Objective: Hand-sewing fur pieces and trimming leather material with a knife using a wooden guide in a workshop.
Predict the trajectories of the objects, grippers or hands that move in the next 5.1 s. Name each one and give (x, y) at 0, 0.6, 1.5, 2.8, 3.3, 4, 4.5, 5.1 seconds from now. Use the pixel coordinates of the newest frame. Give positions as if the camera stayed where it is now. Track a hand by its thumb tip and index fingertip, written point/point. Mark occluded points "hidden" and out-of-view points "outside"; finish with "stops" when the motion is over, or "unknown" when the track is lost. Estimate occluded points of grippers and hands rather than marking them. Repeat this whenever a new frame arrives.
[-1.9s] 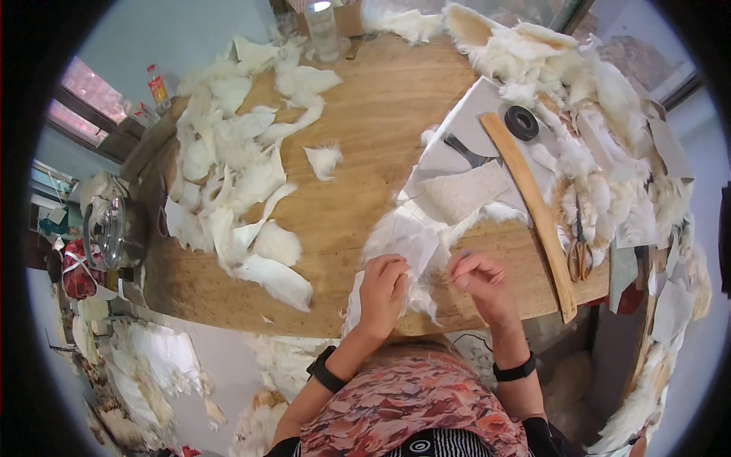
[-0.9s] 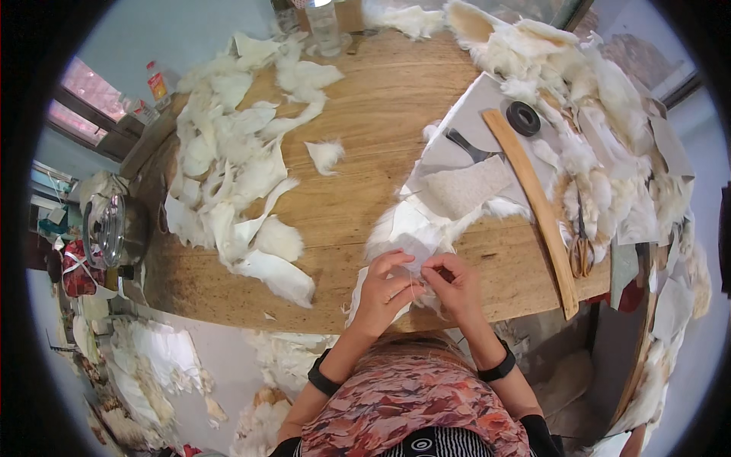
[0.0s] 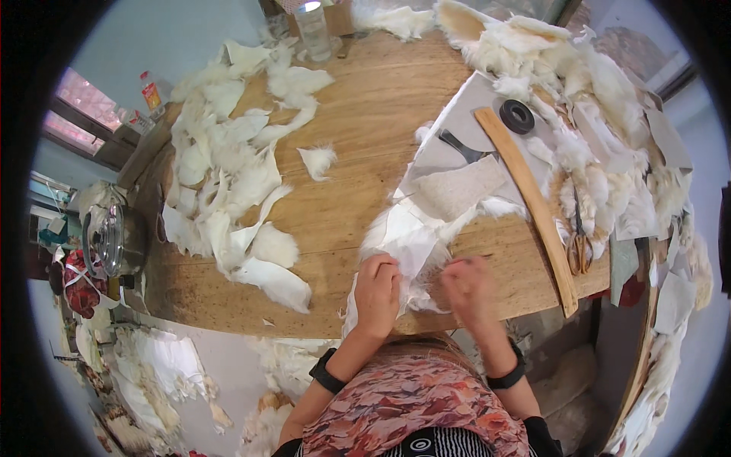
long wooden guide strip: (535, 203) (535, 203) (535, 203) (535, 203) (535, 203) (535, 203) (543, 198) (564, 167)
grey pattern template: (469, 168) (469, 168) (469, 168) (470, 172) (437, 192) (440, 195) (443, 183) (443, 183)
sewn white fur panel: (405, 238) (396, 231) (392, 238) (408, 239) (447, 236) (451, 226) stops
left hand: (397, 276)/(397, 271) (395, 278)/(400, 274) (388, 281)/(392, 282) (407, 315)/(398, 284) (381, 336)/(378, 311) (379, 336)/(378, 312) (376, 337)/(375, 314) (374, 332)/(372, 315)
right hand: (450, 275)/(450, 274) (413, 250)/(406, 255) (581, 172)/(577, 167) (495, 184)/(503, 184) (407, 310)/(409, 303) (486, 276)/(495, 258) (560, 261)/(572, 246) (578, 211)/(587, 202)

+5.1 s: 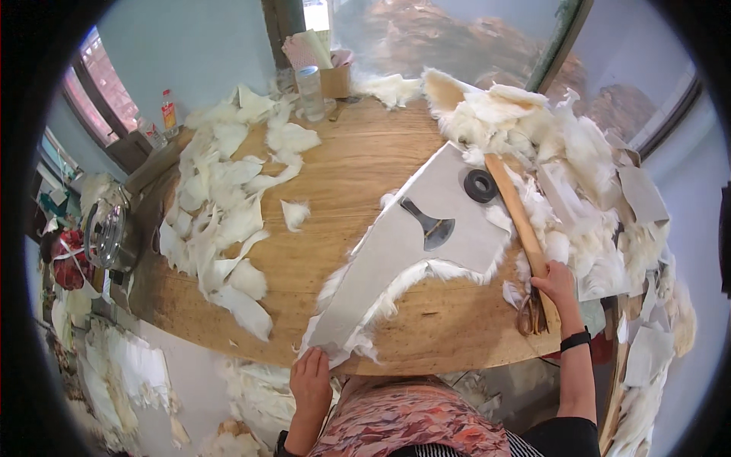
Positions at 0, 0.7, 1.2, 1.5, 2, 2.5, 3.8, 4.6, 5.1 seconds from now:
long wooden guide strip: (525, 232) (526, 231) (527, 228) (504, 222) (321, 331) (291, 341) (291, 341) (291, 341) (327, 331)
fan-shaped steel knife: (428, 224) (433, 213) (534, 250) (517, 261) (354, 355) (329, 348) (321, 355) (314, 332) (354, 355)
left hand: (324, 370)/(324, 355) (322, 368)/(323, 355) (326, 369)/(325, 352) (329, 371)/(326, 353) (334, 376)/(329, 359) (337, 378)/(329, 363) (327, 371)/(323, 365) (259, 383)/(252, 378) (331, 368)/(329, 354)
right hand: (535, 274)/(546, 265) (438, 224)/(445, 216) (525, 247)/(540, 249) (508, 258)/(525, 252) (369, 363)/(382, 338) (338, 330)/(344, 339) (332, 358)/(326, 352) (325, 317)/(326, 317) (368, 364)/(382, 342)

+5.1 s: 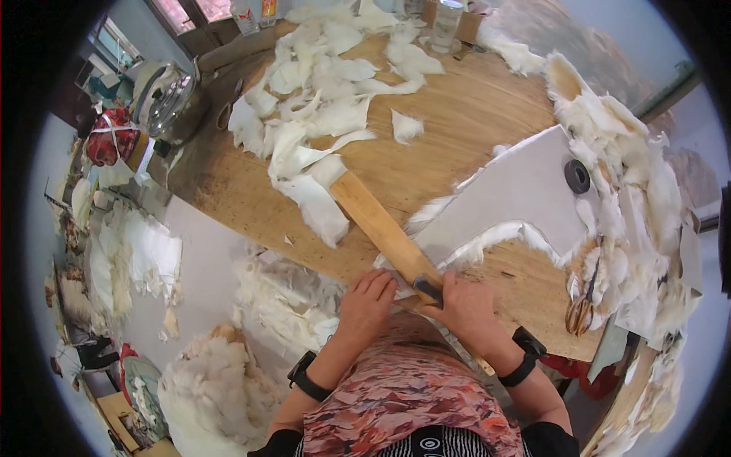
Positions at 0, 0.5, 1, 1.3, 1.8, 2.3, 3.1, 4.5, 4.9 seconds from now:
long wooden guide strip: (404, 256) (502, 237) (507, 242) (507, 242) (507, 242) (507, 242) (507, 242) (495, 208) (481, 202)
fan-shaped steel knife: (429, 290) (513, 271) (436, 278) (449, 261) (424, 269) (424, 260) (415, 274) (522, 218) (568, 183)
grey pattern template: (503, 202) (503, 202) (514, 192) (513, 186) (513, 186) (513, 186) (513, 186) (525, 178) (525, 172)
sewn white fur panel: (489, 238) (489, 238) (476, 243) (479, 241) (476, 247) (477, 244) (476, 244) (504, 233) (503, 226)
thin white leather sliver: hidden hidden hidden hidden hidden (397, 248) (399, 185) stops
left hand: (388, 298)/(394, 283) (378, 280)/(380, 271) (398, 242)/(396, 238) (400, 245)/(398, 240) (398, 244)/(395, 241) (397, 249)/(396, 244) (381, 189)/(385, 175) (406, 264)/(413, 253) (391, 259)/(402, 251)
right hand: (429, 305)/(451, 286) (508, 281)/(527, 270) (448, 254)/(434, 262) (459, 251)/(449, 243) (409, 262)/(414, 253) (410, 252)/(415, 245) (411, 270)/(408, 263) (522, 230)/(532, 214) (564, 189)/(570, 183)

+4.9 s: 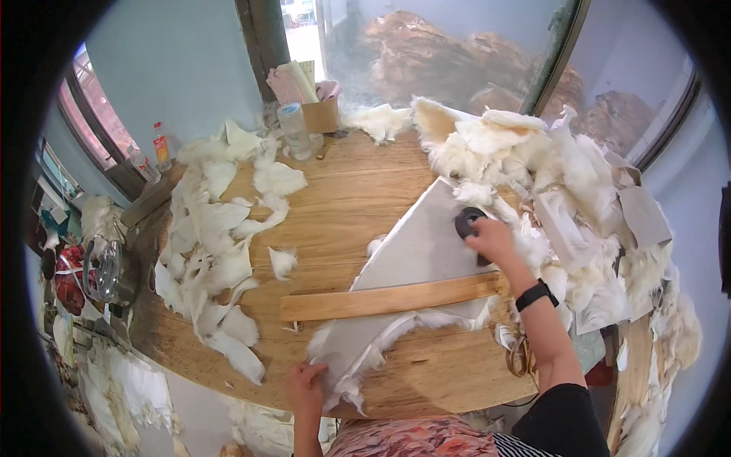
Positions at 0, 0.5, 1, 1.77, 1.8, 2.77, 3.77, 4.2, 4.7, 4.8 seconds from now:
long wooden guide strip: (394, 299) (394, 299) (394, 299) (338, 311) (334, 322) (352, 330) stops
fan-shaped steel knife: (472, 234) (512, 243) (417, 273) (340, 325) (334, 332) (284, 338) (300, 364) (280, 382) (297, 319) (323, 290)
grey pattern template: (405, 263) (405, 269) (382, 277) (379, 284) stops
sewn white fur panel: (394, 329) (385, 331) (360, 343) (352, 356) stops
left hand: (318, 378)/(323, 369) (301, 356)/(305, 350) (309, 378)/(303, 365) (306, 386)/(296, 376) (306, 386)/(296, 377) (339, 388)/(328, 378) (326, 398)/(326, 398) (330, 404)/(327, 402) (341, 415)/(333, 409) (341, 409)/(328, 404)
right hand: (469, 243)/(475, 233) (515, 249)/(520, 243) (420, 281)/(431, 265) (365, 328)/(361, 304) (360, 333)/(355, 309) (297, 321)/(293, 327) (324, 373)/(314, 374) (302, 388)/(295, 387) (293, 316)/(304, 317) (318, 297)/(335, 295)

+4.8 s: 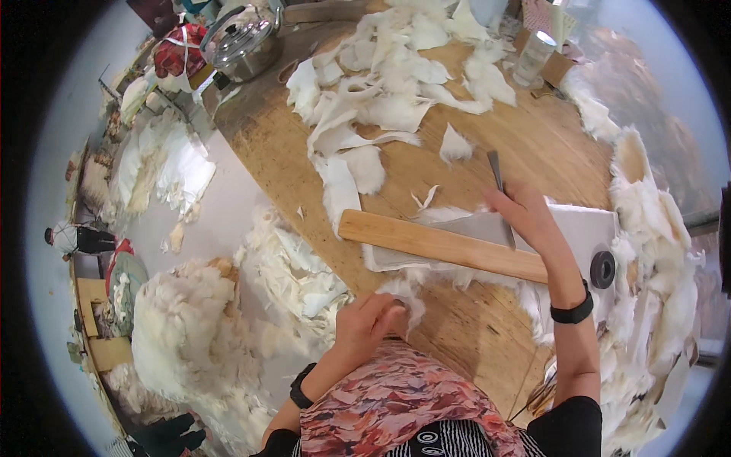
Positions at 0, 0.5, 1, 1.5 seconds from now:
fan-shaped steel knife: (501, 197) (418, 238) (539, 217) (561, 224)
small fluffy white fur offcut: (404, 299) (407, 338) (326, 236) hidden
left hand: (397, 313)/(389, 300) (405, 331)/(404, 325) (331, 219)/(320, 190) (333, 212)/(329, 178)
right hand: (478, 198)/(486, 210) (410, 254)/(431, 232) (523, 226)/(537, 227) (592, 115)/(588, 120)

